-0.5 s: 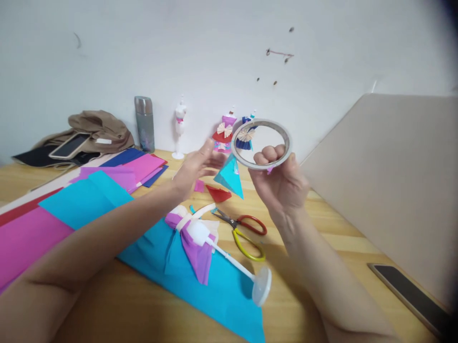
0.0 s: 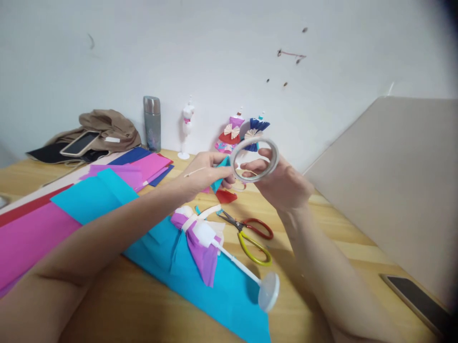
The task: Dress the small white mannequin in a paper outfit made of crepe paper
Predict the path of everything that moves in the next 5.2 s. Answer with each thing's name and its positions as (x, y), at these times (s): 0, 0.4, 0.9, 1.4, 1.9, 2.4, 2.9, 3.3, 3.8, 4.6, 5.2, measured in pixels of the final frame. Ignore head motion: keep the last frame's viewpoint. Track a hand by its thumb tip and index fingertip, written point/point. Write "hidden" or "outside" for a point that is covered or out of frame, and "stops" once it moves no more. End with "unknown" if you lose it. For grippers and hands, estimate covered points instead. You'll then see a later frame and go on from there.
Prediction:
white tape roll: (255, 159) (249, 190) (244, 187) (242, 190) (244, 189) (245, 178) (246, 176) (246, 170) (250, 164) (243, 175) (242, 176)
small teal crepe paper piece: (222, 173) (227, 177) (218, 183) (214, 191) (217, 190) (219, 174) (218, 174) (216, 166) (216, 158) (215, 169) (214, 171)
left hand: (236, 172)/(235, 176) (236, 185)/(236, 182) (235, 168)/(233, 181) (234, 183)/(237, 183) (233, 180)/(234, 180) (232, 149)/(219, 175) (228, 166)/(211, 168) (221, 157)/(211, 159) (218, 149)/(207, 155) (221, 160)/(207, 163) (217, 167)/(210, 166)
right hand: (287, 165)/(261, 154) (262, 172)/(254, 171) (262, 173)/(256, 174) (256, 176)/(253, 176) (255, 176)/(252, 177) (261, 173)/(256, 171) (258, 179)/(254, 179) (251, 179)/(245, 179) (247, 175)/(243, 175) stops

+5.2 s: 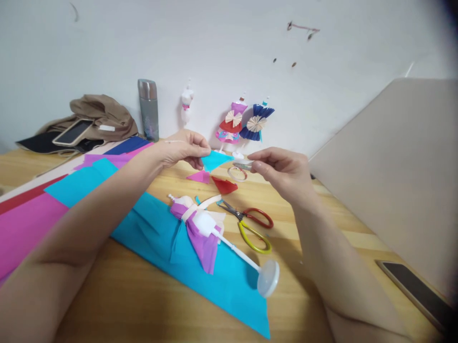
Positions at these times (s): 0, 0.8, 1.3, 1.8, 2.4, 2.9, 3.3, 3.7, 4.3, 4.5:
white tape roll: (244, 165) (241, 173) (241, 171) (243, 171) (245, 173) (251, 177) (249, 176) (250, 177) (246, 184) (244, 185)
small teal crepe paper piece: (214, 160) (223, 184) (222, 184) (220, 182) (214, 183) (221, 168) (221, 162) (227, 165) (224, 181) (223, 186)
left hand: (218, 156)/(210, 155) (226, 182)/(226, 178) (227, 184)/(221, 181) (239, 158)/(220, 175) (237, 173)/(229, 170) (232, 177)/(226, 173) (228, 168)/(230, 162) (227, 151)/(225, 151) (246, 176)/(245, 174) (239, 176)/(243, 175)
right hand: (246, 165)/(247, 163) (245, 172)/(245, 171) (245, 172)/(245, 170) (246, 171)/(245, 170) (247, 169)/(249, 168) (252, 165)/(251, 164) (255, 162)/(250, 166) (254, 160)/(257, 167) (246, 170)/(244, 173) (238, 174)/(240, 178)

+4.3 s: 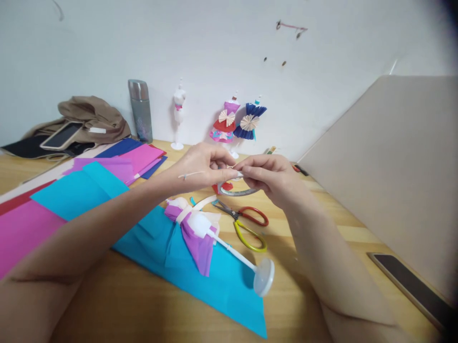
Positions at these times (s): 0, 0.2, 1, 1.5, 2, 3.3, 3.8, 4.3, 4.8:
white tape roll: (238, 184) (237, 185) (240, 182) (227, 183) (225, 178) (243, 168) (251, 167) (256, 162) (262, 161)
small teal crepe paper piece: (217, 182) (216, 187) (212, 184) (203, 191) (203, 189) (219, 175) (227, 173) (233, 166) (238, 167)
left hand: (238, 176)/(238, 173) (232, 176)/(236, 175) (223, 171)/(224, 170) (222, 177)/(214, 177) (208, 187)/(214, 180) (232, 157)/(225, 183) (232, 171)/(221, 173) (234, 165)/(225, 170) (239, 166)/(225, 172)
right hand: (238, 170)/(237, 173) (230, 174)/(233, 178) (234, 174)/(235, 172) (229, 179)/(227, 181) (225, 186)/(216, 193) (255, 155)/(256, 158) (264, 150)/(259, 158) (265, 153)/(264, 162) (282, 144)/(252, 155)

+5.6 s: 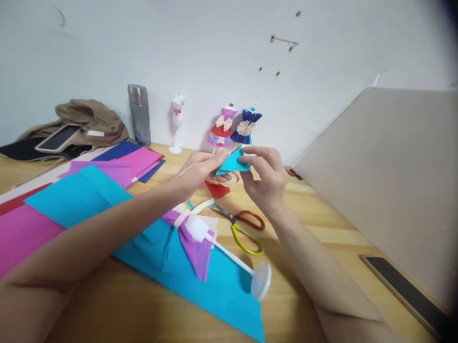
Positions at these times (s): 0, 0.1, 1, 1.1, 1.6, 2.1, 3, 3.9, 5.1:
white tape roll: (230, 155) (228, 164) (225, 170) (224, 170) (225, 166) (224, 170) (215, 158) (221, 164) (223, 162)
small teal crepe paper piece: (234, 163) (247, 157) (240, 174) (242, 171) (234, 176) (236, 178) (234, 174) (237, 177) (244, 186)
left hand: (235, 150)/(234, 167) (236, 151)/(228, 171) (225, 178)/(219, 176) (222, 177)/(219, 177) (230, 175)/(227, 169) (223, 177)/(236, 147) (222, 170)/(239, 148) (230, 174)/(238, 148) (230, 176)/(250, 155)
right hand: (243, 164)/(235, 159) (244, 159)/(242, 162) (233, 173)/(231, 172) (234, 172)/(233, 176) (234, 171)/(234, 173) (231, 177)/(231, 182) (232, 172)/(235, 173) (237, 169)/(238, 174) (238, 177)/(243, 188)

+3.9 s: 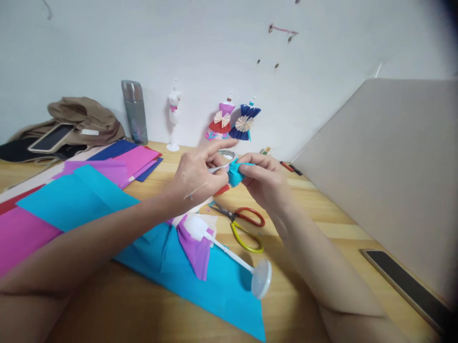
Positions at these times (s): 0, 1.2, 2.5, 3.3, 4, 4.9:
white tape roll: (219, 161) (220, 159) (225, 155) (223, 150) (221, 153) (223, 168)
small teal crepe paper piece: (235, 173) (243, 184) (232, 178) (234, 182) (232, 175) (244, 174)
left hand: (228, 171)/(236, 144) (228, 173)/(249, 151) (228, 169)/(237, 132) (223, 168)/(252, 148) (225, 165)/(236, 135) (228, 177)/(243, 144)
right hand: (235, 166)/(236, 171) (236, 174)/(241, 185) (236, 168)/(241, 177) (235, 169)/(240, 179) (244, 157)/(237, 174) (237, 176)/(243, 181)

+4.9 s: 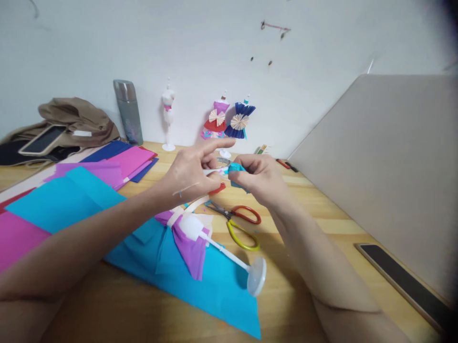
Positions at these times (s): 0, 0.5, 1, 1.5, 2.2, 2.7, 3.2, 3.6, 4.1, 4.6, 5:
white tape roll: (216, 167) (216, 161) (213, 155) (220, 161) (215, 153) (213, 148) (218, 153) (211, 141) (208, 135) (215, 153) (206, 144)
small teal crepe paper piece: (236, 172) (244, 172) (238, 175) (239, 178) (232, 173) (230, 202) (253, 189) (242, 186) stops
tiny teal scrap with tape: hidden hidden hidden hidden hidden (225, 148) (221, 151) (213, 139) (212, 135) (226, 141) (236, 146)
left hand: (220, 176)/(235, 142) (216, 173)/(235, 145) (215, 171)/(243, 150) (221, 172)/(238, 145) (220, 164)/(230, 136) (213, 156)/(221, 130) (211, 155)/(215, 138) (208, 146)/(208, 127) (203, 143)/(206, 122) (216, 161)/(223, 137) (207, 156)/(223, 132)
right hand: (230, 175)/(236, 180) (230, 173)/(245, 186) (234, 165)/(236, 169) (237, 167)/(245, 173) (229, 159)/(238, 162) (220, 199)/(224, 204) (250, 187)/(253, 191) (247, 187)/(241, 188) (233, 190)/(238, 185) (220, 162)/(213, 161) (242, 142)/(245, 147)

